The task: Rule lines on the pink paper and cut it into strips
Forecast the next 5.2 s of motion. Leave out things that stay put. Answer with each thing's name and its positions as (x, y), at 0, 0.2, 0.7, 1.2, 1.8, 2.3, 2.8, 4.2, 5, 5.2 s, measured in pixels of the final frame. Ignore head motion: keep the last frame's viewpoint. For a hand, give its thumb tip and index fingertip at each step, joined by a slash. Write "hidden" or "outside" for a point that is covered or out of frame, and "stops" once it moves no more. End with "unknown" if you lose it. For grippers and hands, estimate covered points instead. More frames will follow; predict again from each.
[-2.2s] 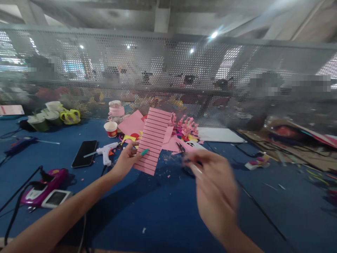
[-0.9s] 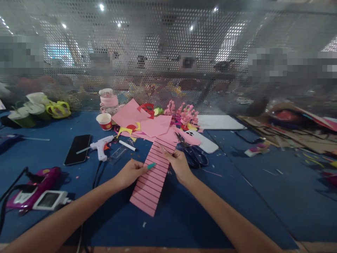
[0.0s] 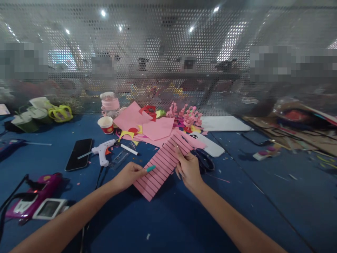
pink paper strip with ruled black lines: (162, 167) (162, 163) (164, 144) (162, 151) (157, 151) (152, 146) (155, 150) (156, 161) (153, 163) (154, 164)
right hand: (172, 147)/(172, 156) (175, 146)/(172, 152) (164, 154)/(165, 153) (162, 154)/(166, 168) (165, 151)/(168, 165) (178, 146)/(174, 163) (180, 142)/(189, 155) (179, 150)/(178, 146) (177, 153)/(176, 151) (179, 153)/(177, 150)

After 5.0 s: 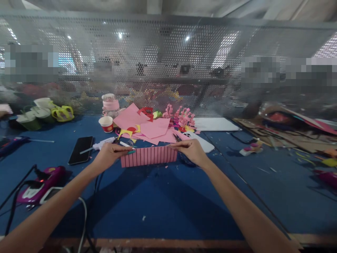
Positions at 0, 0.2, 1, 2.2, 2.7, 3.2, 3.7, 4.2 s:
pink paper strip with ruled black lines: (149, 156) (150, 157) (149, 159) (149, 160) (151, 164) stops
left hand: (129, 151)/(132, 148) (129, 152)/(133, 149) (131, 155)/(133, 152) (129, 154)/(132, 150) (123, 170)/(136, 167) (129, 175)/(139, 164) (132, 173)/(147, 167) (136, 175)/(150, 172)
right hand: (171, 147)/(170, 145) (173, 147)/(171, 144) (173, 151)/(168, 146) (172, 150)/(169, 148) (178, 163)/(170, 166) (172, 169)/(171, 172) (170, 165)/(166, 165) (156, 167)/(149, 164)

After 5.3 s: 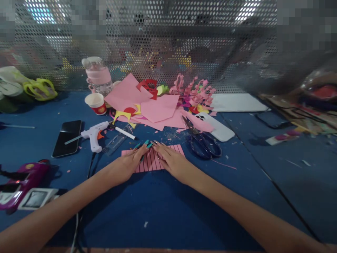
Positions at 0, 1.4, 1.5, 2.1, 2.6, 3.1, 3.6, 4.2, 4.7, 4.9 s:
pink paper strip with ruled black lines: (153, 159) (151, 158) (151, 157) (151, 157) (150, 156) (143, 138) (145, 127) (149, 128) stops
left hand: (133, 161)/(150, 146) (123, 158)/(147, 148) (123, 158)/(148, 150) (125, 154)/(146, 146) (135, 155)/(134, 133) (118, 145)/(122, 145) (145, 150)/(141, 136) (155, 138)/(153, 137) (151, 136)/(148, 137) (145, 132)/(139, 134)
right hand: (158, 157)/(149, 147) (159, 154)/(161, 134) (159, 154)/(163, 133) (158, 154)/(171, 129) (194, 127)/(188, 132) (179, 143)/(173, 138) (181, 140)/(177, 132) (184, 141)/(180, 136) (177, 140)/(173, 136) (171, 146)/(167, 141)

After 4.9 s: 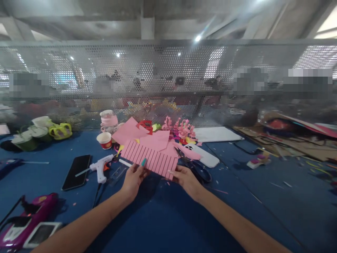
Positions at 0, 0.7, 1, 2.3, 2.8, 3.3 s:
pink paper strip with ruled black lines: (150, 159) (153, 176) (156, 196) (123, 149) (123, 138) (118, 137)
large scissors with dark blue handles: (191, 165) (191, 165) (191, 165) (185, 160) (177, 170) (169, 170)
left hand: (147, 161)/(143, 164) (148, 169)/(151, 163) (156, 191)/(155, 190) (144, 155)/(140, 153) (146, 143)/(144, 144) (144, 142)/(142, 143)
right hand: (168, 172)/(165, 169) (172, 172)/(170, 169) (171, 168)/(169, 164) (184, 169)/(186, 168) (180, 173)/(169, 171) (163, 166)/(162, 174)

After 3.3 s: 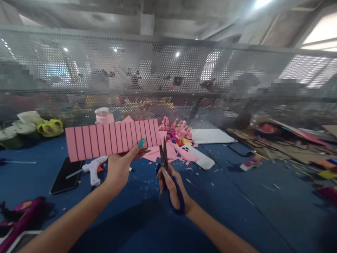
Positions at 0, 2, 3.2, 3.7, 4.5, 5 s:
pink paper strip with ruled black lines: (115, 138) (124, 148) (137, 164) (136, 165) (136, 161) (137, 159)
large scissors with dark blue handles: (167, 174) (183, 171) (190, 167) (191, 165) (188, 167) (187, 167)
left hand: (143, 144)/(140, 145) (152, 157)/(148, 155) (161, 168)/(156, 168) (162, 168)/(156, 168) (163, 170)/(157, 168) (165, 171)/(157, 163)
right hand: (161, 169)/(159, 177) (168, 168)/(170, 171) (168, 165)/(177, 169) stops

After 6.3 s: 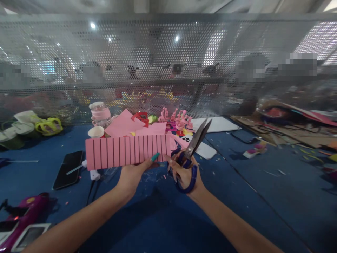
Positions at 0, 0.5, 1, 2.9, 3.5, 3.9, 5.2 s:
pink paper strip with ruled black lines: (129, 150) (105, 141) (109, 146) (118, 148) stops
large scissors with dark blue handles: (189, 155) (168, 171) (168, 173) (171, 171) (171, 170) (171, 170) hidden
left hand: (156, 155)/(151, 153) (140, 143)/(138, 143) (148, 146)/(144, 144) (151, 150)/(147, 149) unknown
right hand: (166, 158)/(177, 159) (159, 166)/(162, 173) (158, 168)/(163, 176) (162, 166)/(162, 173) stops

